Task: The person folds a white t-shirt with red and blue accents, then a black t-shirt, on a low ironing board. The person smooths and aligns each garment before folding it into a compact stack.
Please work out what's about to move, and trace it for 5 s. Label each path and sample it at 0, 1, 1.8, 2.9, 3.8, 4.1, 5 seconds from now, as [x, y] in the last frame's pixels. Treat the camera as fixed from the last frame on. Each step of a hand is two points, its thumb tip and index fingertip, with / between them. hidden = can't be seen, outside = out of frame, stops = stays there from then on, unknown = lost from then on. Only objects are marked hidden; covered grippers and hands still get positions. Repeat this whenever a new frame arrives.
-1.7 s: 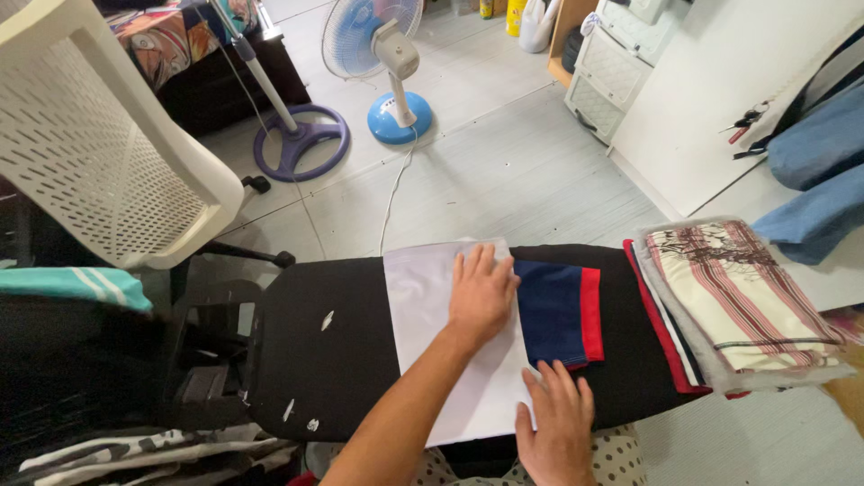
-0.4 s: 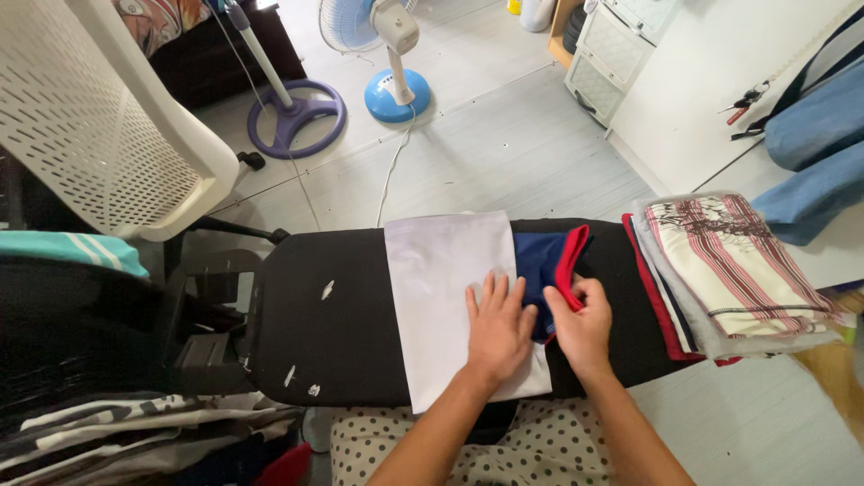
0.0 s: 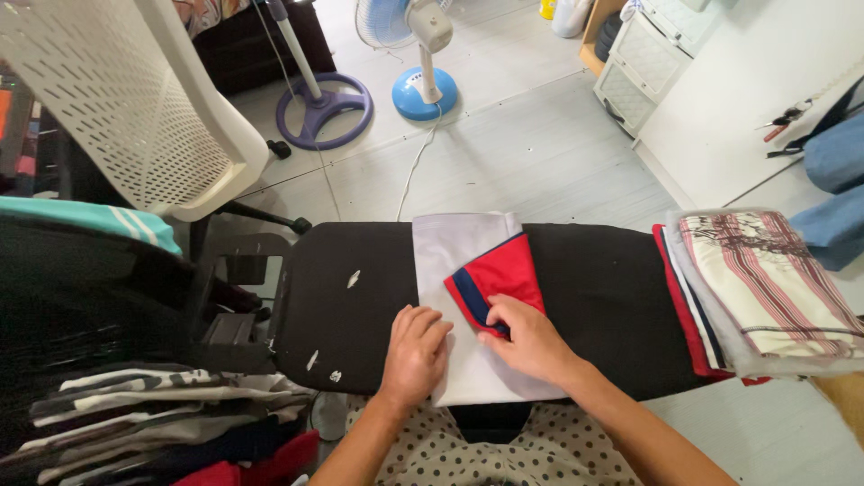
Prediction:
left hand: [446, 341]/[450, 325] [492, 303]/[481, 277] [419, 350]/[432, 333] [419, 326]/[429, 314] [437, 295]/[438, 318] [481, 258]/[480, 243] [448, 238]/[437, 236]
right hand: [483, 339]/[496, 320] [536, 226]/[545, 227] [565, 347]/[535, 321] [536, 324]/[529, 309] [544, 371]/[531, 345] [545, 381]/[526, 368] [545, 345]/[527, 324]

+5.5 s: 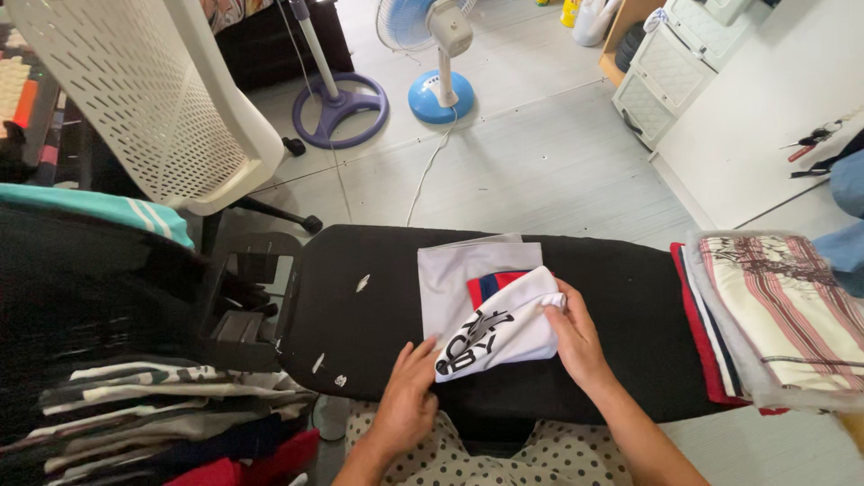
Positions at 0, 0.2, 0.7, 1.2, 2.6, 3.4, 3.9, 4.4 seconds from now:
white t-shirt with red and blue sleeves: [486, 308] [483, 300] [492, 313] [494, 324] [489, 348] [489, 311] stops
left hand: [429, 389]/[451, 357] [442, 360]/[438, 344] [430, 336]/[432, 340] [444, 381]/[449, 365] [405, 304]/[394, 331] [399, 263]/[397, 274] [395, 261]/[395, 266] [442, 304]/[422, 271]
right hand: [549, 306]/[546, 280] [547, 316]/[554, 280] [552, 328]/[541, 331] [545, 372]/[540, 340] [566, 307]/[591, 321] [509, 323]/[533, 288] [382, 376]/[393, 322] [471, 308]/[475, 278]

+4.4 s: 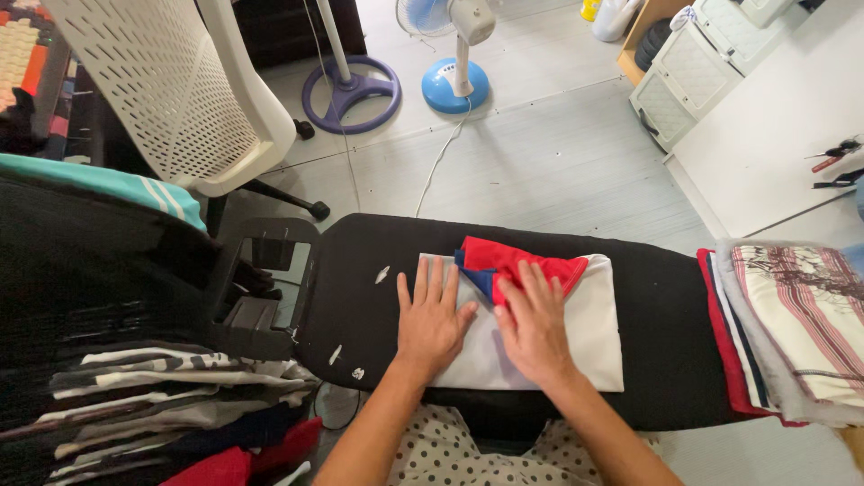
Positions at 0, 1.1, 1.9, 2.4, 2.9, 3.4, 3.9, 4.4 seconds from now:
white t-shirt with red and blue sleeves: [516, 319] [520, 322] [523, 320] [541, 325] [571, 318] [574, 317] [566, 329] [562, 325]
left hand: [469, 304]/[450, 268] [505, 299]/[496, 256] [453, 329]/[434, 308] [493, 331]/[488, 288] [580, 335]/[542, 265] [620, 333]/[583, 285] [596, 312]/[584, 266] [528, 289]/[488, 259]
right hand: [499, 309]/[506, 279] [519, 295]/[527, 261] [491, 315]/[505, 274] [502, 320]/[507, 302] [563, 328]/[543, 315] [610, 365]/[610, 343] [571, 350]/[598, 310] [588, 340]/[627, 314]

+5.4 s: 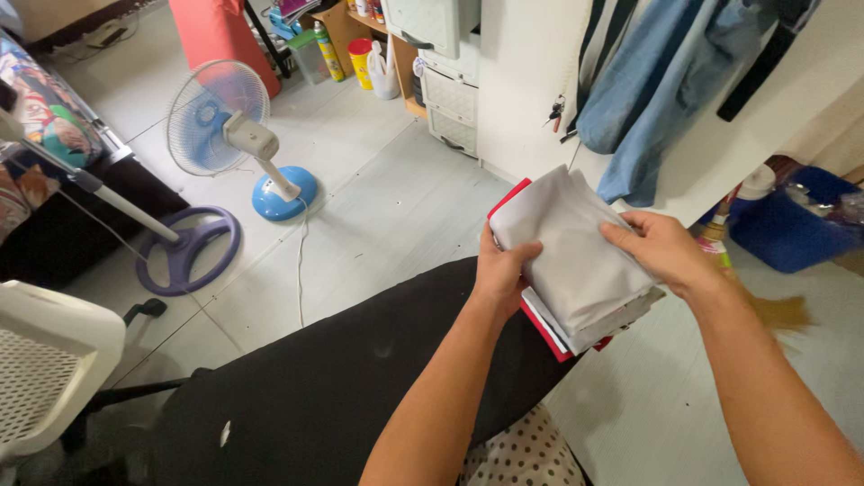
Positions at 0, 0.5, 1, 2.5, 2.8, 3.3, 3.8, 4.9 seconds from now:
left hand: [539, 246]/[513, 211] [540, 253]/[489, 232] [582, 259]/[570, 222] outside outside outside outside outside
right hand: [603, 231]/[601, 230] [544, 286]/[590, 247] [538, 316]/[592, 263] outside outside outside outside outside

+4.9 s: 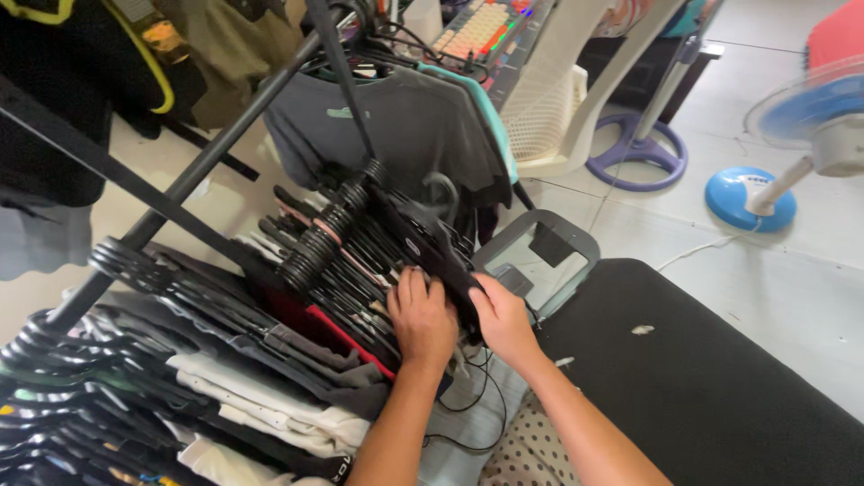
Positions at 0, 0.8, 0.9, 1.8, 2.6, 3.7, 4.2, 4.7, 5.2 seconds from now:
black t-shirt: [439, 263] [594, 378] [583, 380] [524, 376] [645, 347] outside outside outside outside
black plastic hanger: [439, 236] [596, 325] [558, 322] [492, 332] [779, 364] [844, 481] [712, 424] [682, 408] [638, 421]
left hand: [447, 300]/[435, 278] [550, 357]/[542, 338] [533, 347]/[531, 334] [456, 250]/[436, 244] [568, 372]/[572, 342] outside [718, 451]/[716, 468] [683, 386]/[680, 403] [638, 409]/[641, 421]
right hand: [474, 291]/[472, 277] [642, 427]/[642, 404] [631, 422]/[628, 401] [568, 381]/[563, 364] [730, 451]/[737, 433] outside outside outside [737, 409]/[763, 385]

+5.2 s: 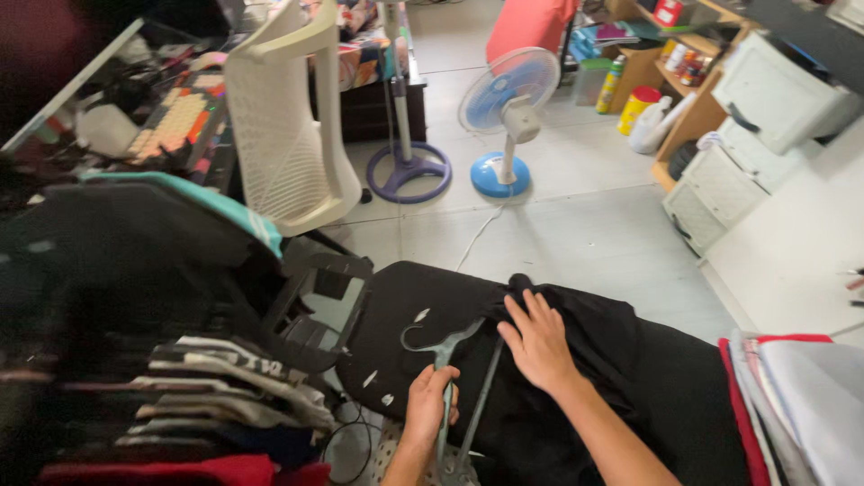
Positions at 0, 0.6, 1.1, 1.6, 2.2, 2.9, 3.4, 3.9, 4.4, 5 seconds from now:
black t-shirt: [574, 378] [502, 336] [502, 336] [502, 336] [502, 336] [502, 336] [575, 365] [574, 350] [488, 337] [555, 376]
black plastic hanger: [452, 378] [345, 368] [298, 314] [119, 297] [136, 297] hidden hidden hidden hidden hidden
left hand: [447, 369]/[455, 376] [354, 361]/[358, 363] [318, 314]/[309, 307] [338, 336]/[339, 324] [375, 342]/[380, 330] [457, 360]/[458, 355] [538, 335]/[502, 324] [495, 342]/[512, 337] [438, 343]/[431, 338] [462, 353]/[460, 350]
right hand: [502, 325]/[510, 297] [428, 341]/[433, 319] [383, 349]/[378, 328] [221, 304]/[209, 289] [205, 301]/[193, 290] [491, 371]/[497, 342] [599, 438]/[622, 415] [603, 389]/[598, 373] [531, 336]/[550, 325] [653, 416]/[679, 411]

